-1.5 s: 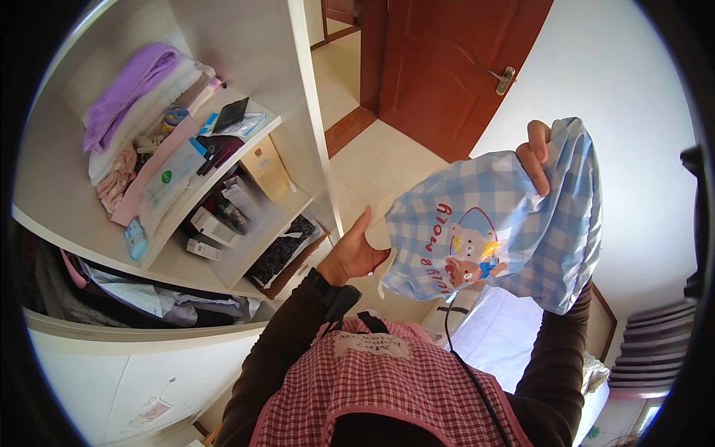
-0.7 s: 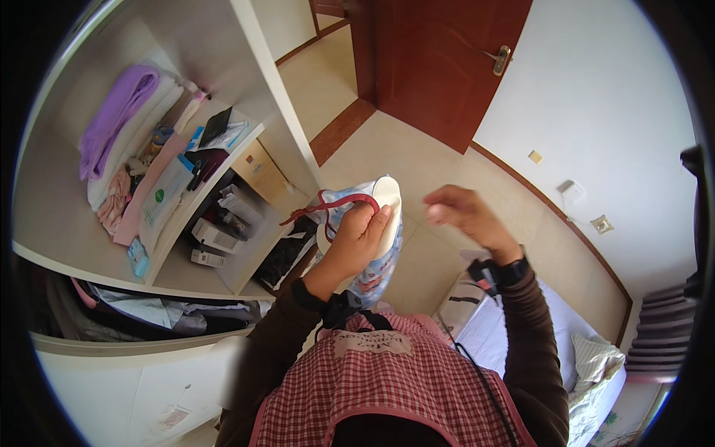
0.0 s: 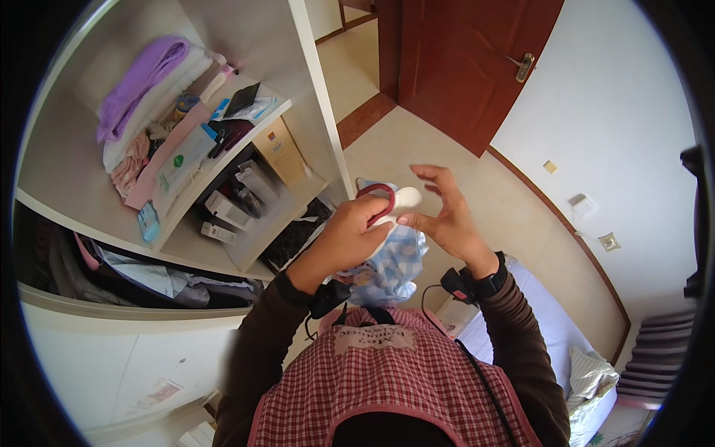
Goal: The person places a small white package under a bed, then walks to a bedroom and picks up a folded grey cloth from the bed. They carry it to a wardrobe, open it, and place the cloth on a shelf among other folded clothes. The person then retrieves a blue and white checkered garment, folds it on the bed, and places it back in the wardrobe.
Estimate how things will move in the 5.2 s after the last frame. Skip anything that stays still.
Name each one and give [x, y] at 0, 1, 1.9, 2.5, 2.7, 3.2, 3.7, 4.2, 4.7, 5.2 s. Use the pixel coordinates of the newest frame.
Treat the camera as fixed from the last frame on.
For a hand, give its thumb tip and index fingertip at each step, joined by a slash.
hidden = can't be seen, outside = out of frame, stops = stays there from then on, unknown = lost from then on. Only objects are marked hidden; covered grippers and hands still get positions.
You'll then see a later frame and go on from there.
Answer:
blue and white checkered smock with red trim: [388, 255] [375, 259] [304, 302] [281, 294] [286, 286] [270, 264] [279, 301] [274, 277] [273, 270] [277, 268]
left hand: [392, 226]/[387, 218] [325, 296]/[321, 272] [233, 294]/[236, 291] [240, 285]/[240, 282] [241, 253]/[265, 259] [226, 246]/[224, 239] [260, 267]/[265, 264] [250, 288]/[235, 249] [230, 260]/[226, 245] [253, 260]/[240, 239]
right hand: [403, 207]/[410, 179] [405, 196]/[415, 198] [332, 293]/[322, 276] [290, 258]/[291, 245] [296, 263]/[293, 250] [309, 264]/[300, 256] [280, 261]/[255, 232] [257, 227]/[257, 215] [256, 227]/[253, 220] [231, 215]/[232, 204]

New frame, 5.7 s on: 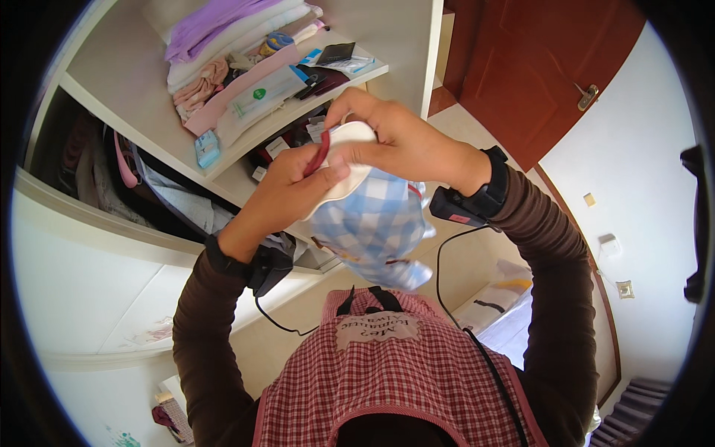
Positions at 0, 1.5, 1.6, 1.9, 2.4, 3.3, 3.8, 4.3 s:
blue and white checkered smock with red trim: [366, 212] [416, 293] [416, 294] [398, 309] [389, 328] [394, 301] [378, 297] [362, 342]
left hand: [346, 168]/[346, 164] [390, 384]/[417, 369] [393, 386]/[418, 372] [393, 397]/[419, 384] [378, 403]/[410, 392] [325, 269]/[351, 274] [329, 328]/[341, 314] [309, 406]/[315, 406]
right hand: [336, 154]/[333, 128] [500, 170]/[491, 177] [486, 173]/[477, 178] [380, 244]/[376, 246] [372, 332]/[359, 305] unknown

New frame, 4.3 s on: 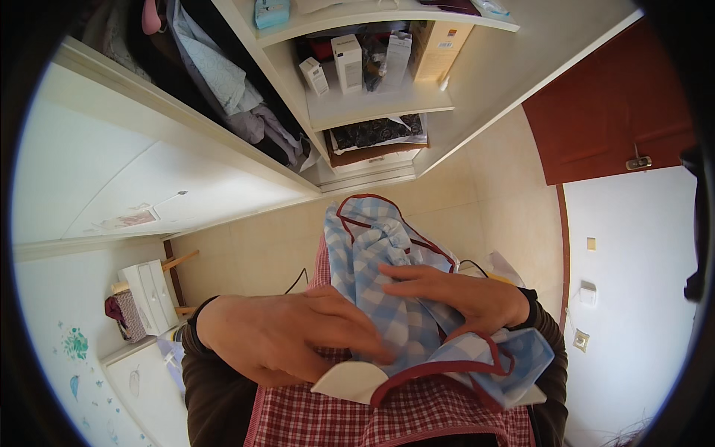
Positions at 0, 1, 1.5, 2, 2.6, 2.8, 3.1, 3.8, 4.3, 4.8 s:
blue and white checkered smock with red trim: [402, 313] [400, 291] [404, 302] [398, 309] [408, 307] [414, 289] [411, 257] [419, 257] [407, 258] [404, 212]
left hand: [319, 380]/[330, 383] [332, 340]/[338, 303] [352, 348]/[389, 312] [322, 394]/[345, 377] [332, 327]/[350, 233] [339, 295]/[339, 193] [331, 272]/[341, 235] [425, 262]/[431, 155] [381, 225]/[385, 211] [343, 217]/[334, 196]
right hand: [439, 358]/[387, 291] [419, 335]/[378, 268] [448, 307]/[430, 295] [441, 305]/[445, 311] [413, 320]/[364, 281] [426, 309]/[382, 280] [436, 288]/[404, 261] [398, 264]/[367, 231] [424, 276]/[394, 250] [466, 202]/[419, 202]

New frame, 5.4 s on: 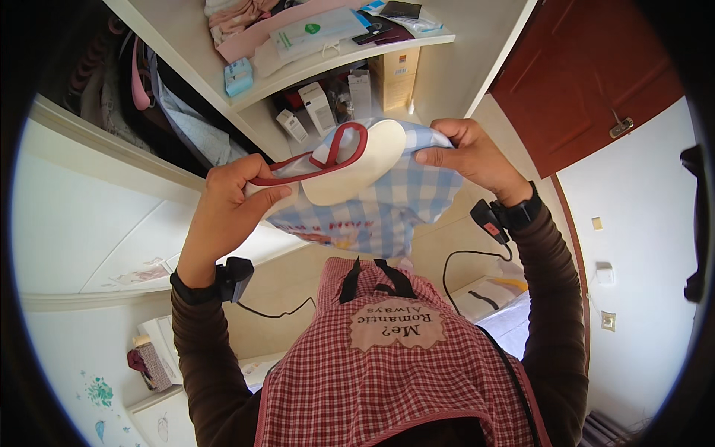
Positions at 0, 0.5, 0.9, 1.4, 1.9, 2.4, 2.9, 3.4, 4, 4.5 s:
blue and white checkered smock with red trim: [357, 196] [347, 197] [407, 189] [490, 175] [494, 293] [448, 366] [468, 358] [457, 348] [461, 357] [454, 357]
left hand: [279, 192]/[269, 185] [326, 143]/[323, 124] [407, 130]/[412, 128] [435, 154]/[440, 129] [494, 214]/[489, 218] [476, 327]/[474, 325] [485, 326]/[484, 318] [421, 340]/[420, 329] [439, 339]/[446, 330] [481, 367]/[476, 366]
right hand: [414, 158]/[414, 153] [372, 298]/[362, 275] [445, 187]/[447, 128] [531, 165]/[525, 152] [519, 332]/[525, 319] [469, 414]/[466, 406] [451, 385]/[456, 400] [421, 374]/[427, 376] [424, 389]/[420, 402] [425, 389]/[427, 402]

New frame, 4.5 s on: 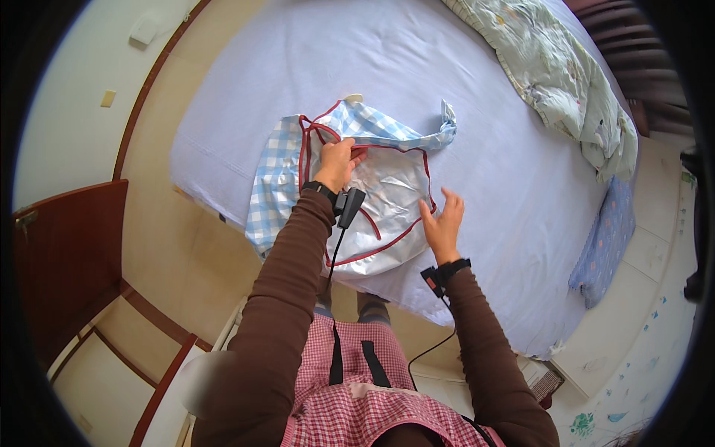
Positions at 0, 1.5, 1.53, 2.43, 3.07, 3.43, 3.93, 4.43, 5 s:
blue and white checkered smock with red trim: [357, 184] [357, 190] [357, 190] [361, 186] [362, 187] [358, 184] [345, 184] [342, 182] [331, 190]
left hand: [351, 133]/[356, 137] [363, 151]/[370, 153] [362, 150]/[370, 153] [397, 157]/[394, 127] [391, 157]/[390, 127] unknown
right hand: [425, 203]/[443, 187] [491, 130]/[487, 140] [493, 129]/[489, 139] [495, 133]/[489, 136] [513, 142]/[504, 142] [519, 129]/[511, 127] [498, 138]/[504, 125] [332, 231]/[328, 217] [404, 153]/[420, 139]

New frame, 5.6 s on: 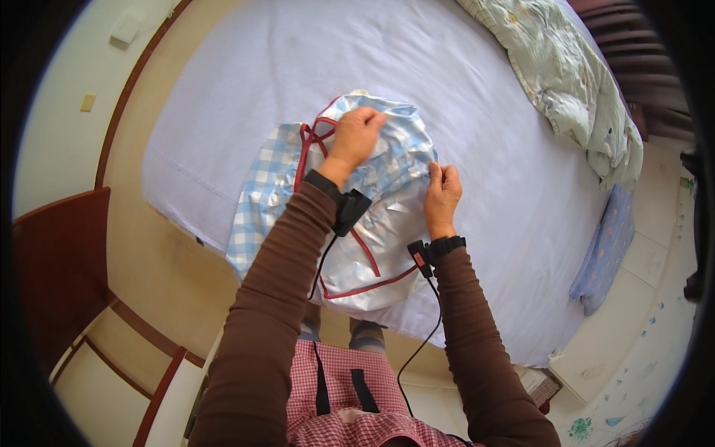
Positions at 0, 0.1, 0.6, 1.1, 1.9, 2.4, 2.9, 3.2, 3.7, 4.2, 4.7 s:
blue and white checkered smock with red trim: [346, 199] [346, 197] [342, 195] [343, 198] [343, 207] [324, 221] [318, 231] [324, 223] [325, 228] [323, 226] [336, 221]
left hand: [387, 122]/[381, 125] [377, 119]/[372, 126] [408, 108]/[398, 110] [346, 146]/[343, 135] [248, 280]/[227, 260] [242, 306]/[246, 302] [263, 333]/[267, 314] [271, 310]/[260, 314] [262, 309]/[253, 309] [305, 323]/[302, 317] [263, 202]/[283, 184]
right hand: [427, 164]/[431, 176] [427, 162]/[430, 175] [426, 171]/[429, 183] [384, 178]/[411, 142] [338, 208]/[358, 161] [275, 318]/[271, 299] [278, 334]/[284, 322] [290, 304]/[303, 305] [302, 293]/[306, 296] [335, 288]/[325, 281] [377, 265]/[380, 257]

